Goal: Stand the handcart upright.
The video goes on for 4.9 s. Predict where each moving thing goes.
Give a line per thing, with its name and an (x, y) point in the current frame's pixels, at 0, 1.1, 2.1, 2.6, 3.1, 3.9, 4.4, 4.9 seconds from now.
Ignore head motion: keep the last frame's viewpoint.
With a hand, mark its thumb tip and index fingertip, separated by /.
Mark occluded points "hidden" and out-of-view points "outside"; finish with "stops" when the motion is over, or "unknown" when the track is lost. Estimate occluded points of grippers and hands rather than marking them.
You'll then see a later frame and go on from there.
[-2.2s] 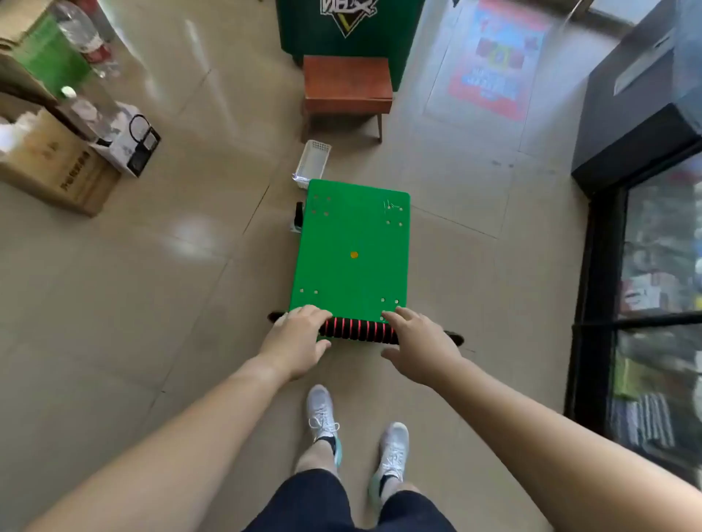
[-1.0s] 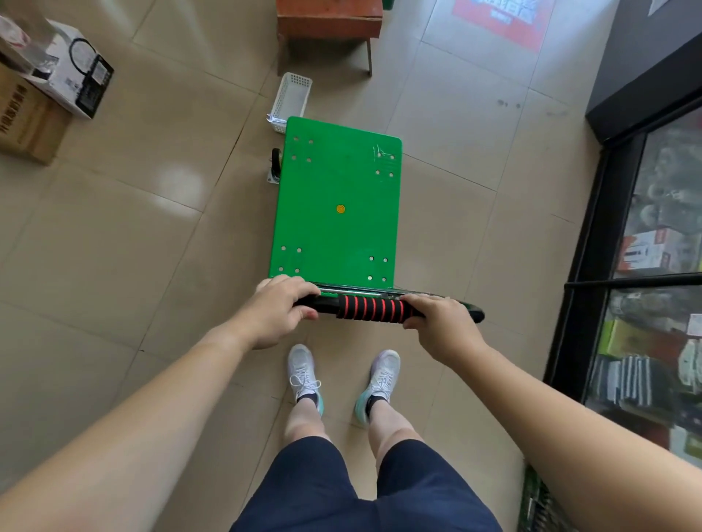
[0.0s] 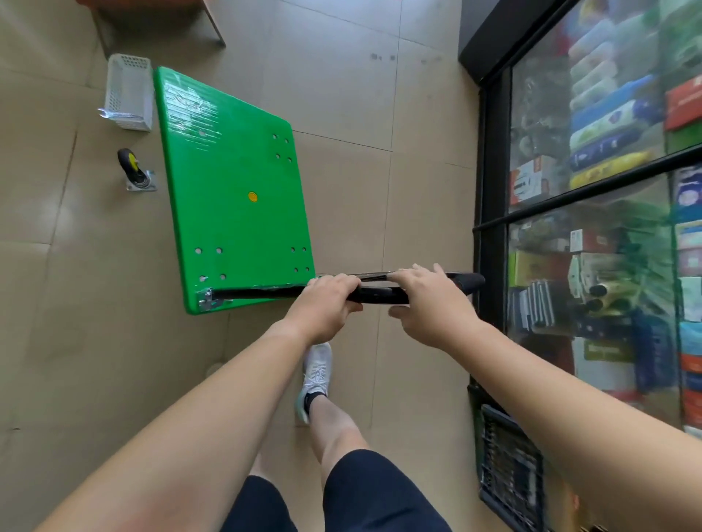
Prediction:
green platform handcart with black handle: (252, 200) (278, 201) (228, 200) (213, 205) (215, 203) (213, 197) (206, 189) (185, 168)
left hand: (358, 302)/(358, 291) (318, 292)/(313, 281) (286, 292)/(277, 286) (288, 291)/(281, 287) (280, 305)/(282, 282) (221, 270)/(210, 243) (205, 248)/(181, 217) (186, 225)/(161, 194)
right hand: (393, 302)/(391, 277) (396, 285)/(394, 268) (365, 299)/(360, 285) (368, 290)/(362, 280) (362, 304)/(368, 291) (334, 292)/(318, 283) (324, 273)/(311, 270) (306, 256)/(292, 252)

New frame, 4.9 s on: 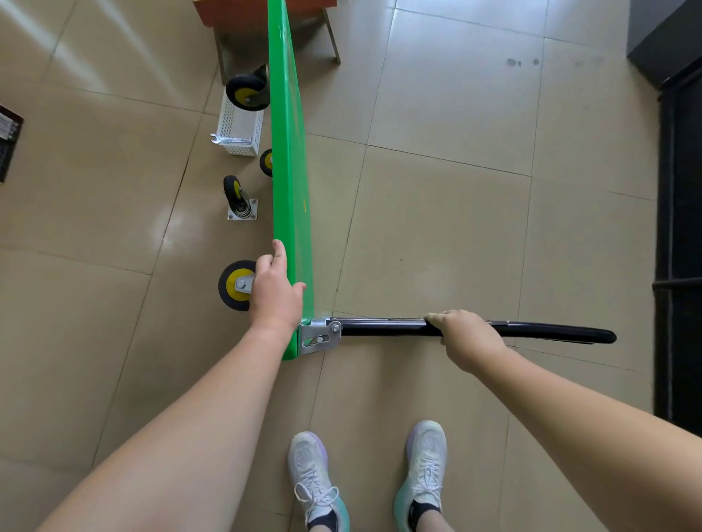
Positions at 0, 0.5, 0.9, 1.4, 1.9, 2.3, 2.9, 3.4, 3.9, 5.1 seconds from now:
green platform handcart with black handle: (293, 197) (291, 197) outside stops
left hand: (300, 281)/(273, 238) (297, 308)/(278, 272) outside unknown
right hand: (459, 334)/(432, 323) (437, 341)/(428, 322) outside unknown

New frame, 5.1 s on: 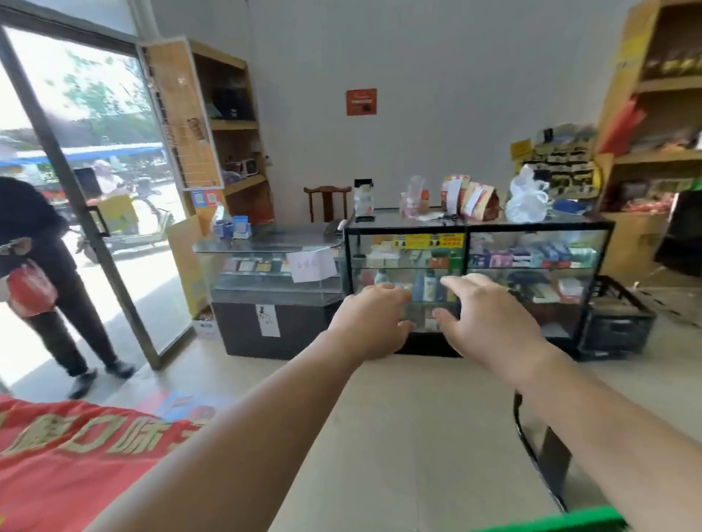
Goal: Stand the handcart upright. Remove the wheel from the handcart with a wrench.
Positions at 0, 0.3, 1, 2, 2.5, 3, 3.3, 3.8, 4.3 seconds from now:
left hand: (410, 318)/(408, 298) (511, 323)/(507, 295) (607, 300)/(610, 279) (611, 357)/(623, 343) (575, 455)/(591, 443) (558, 514)/(574, 501) (560, 520)/(578, 507) (519, 525)/(535, 511) outside/(500, 529)
right hand: (436, 307)/(442, 276) (556, 309)/(561, 278) (668, 301)/(684, 281) (657, 362)/(692, 357) (617, 475)/(644, 478) outside outside outside outside

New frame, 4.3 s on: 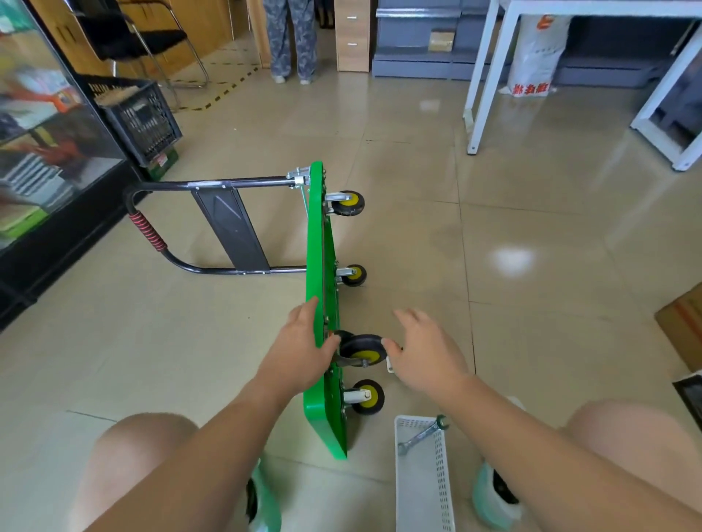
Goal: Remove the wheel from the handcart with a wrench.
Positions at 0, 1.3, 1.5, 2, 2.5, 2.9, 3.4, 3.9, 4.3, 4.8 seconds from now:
green platform handcart with black handle: (322, 302) (317, 299) (314, 302) (318, 310) (322, 308) (325, 309) (325, 319) (323, 315) stops
silver open-ended wrench: (422, 435) (422, 435) (423, 435) (424, 436) (422, 395) (417, 340) (393, 326) (379, 316) (362, 308) (336, 297)
left hand: (337, 334)/(312, 295) (326, 338)/(306, 300) (326, 346)/(307, 305) (327, 353)/(311, 318) (321, 359)/(308, 321) (322, 363)/(307, 324) (324, 379)/(305, 336) (319, 366)/(308, 329) (318, 345)/(300, 310) (319, 349)/(306, 312)
right hand: (384, 334)/(394, 305) (418, 436)/(426, 442) (419, 434)/(424, 446) (425, 435)/(423, 447) (429, 389)/(423, 397) (418, 323)/(415, 330) (392, 306)/(382, 309) (375, 300)/(371, 303) (355, 294)/(352, 293) (336, 287)/(327, 281)

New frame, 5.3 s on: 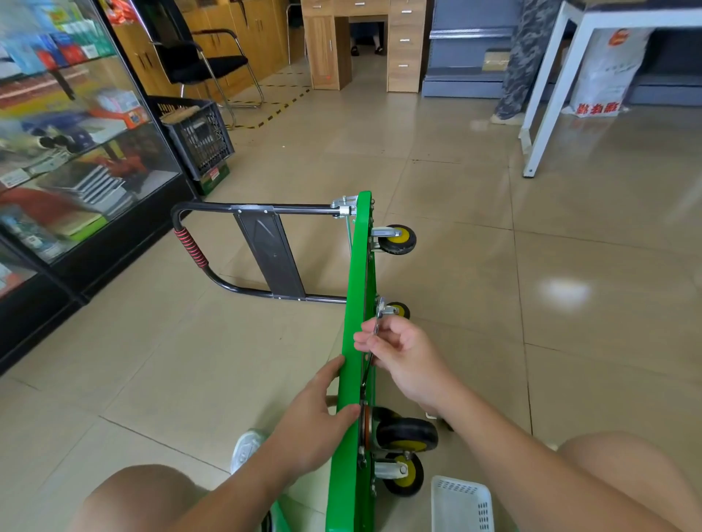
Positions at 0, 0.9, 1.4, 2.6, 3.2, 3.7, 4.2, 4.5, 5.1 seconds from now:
silver open-ended wrench: (372, 346) (365, 345) (372, 343) (428, 358) (436, 329) (424, 342) (406, 359) (394, 358) (367, 343)
right hand: (369, 338)/(363, 328) (356, 339)/(351, 329) (364, 345)/(360, 334) (415, 361)/(407, 353) (444, 352)/(405, 338) (408, 324)/(412, 357) (400, 340)/(393, 362) (386, 345)/(381, 351) (352, 345)/(348, 347)

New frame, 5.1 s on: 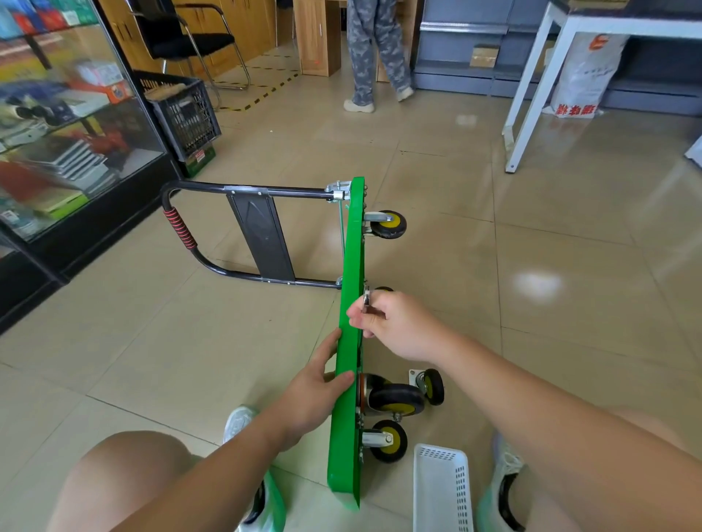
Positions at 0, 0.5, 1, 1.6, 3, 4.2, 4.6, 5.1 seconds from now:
left hand: (351, 372)/(343, 329) (343, 361)/(347, 329) (342, 343)/(338, 326) (348, 329)/(344, 310) (352, 334)/(345, 304) stops
right hand: (353, 314)/(349, 315) (351, 328)/(350, 326) (354, 306)/(352, 304) (359, 299)/(356, 301) (361, 290)/(363, 296) (361, 289)/(360, 295) (361, 289)/(360, 295) (358, 290)/(354, 301)

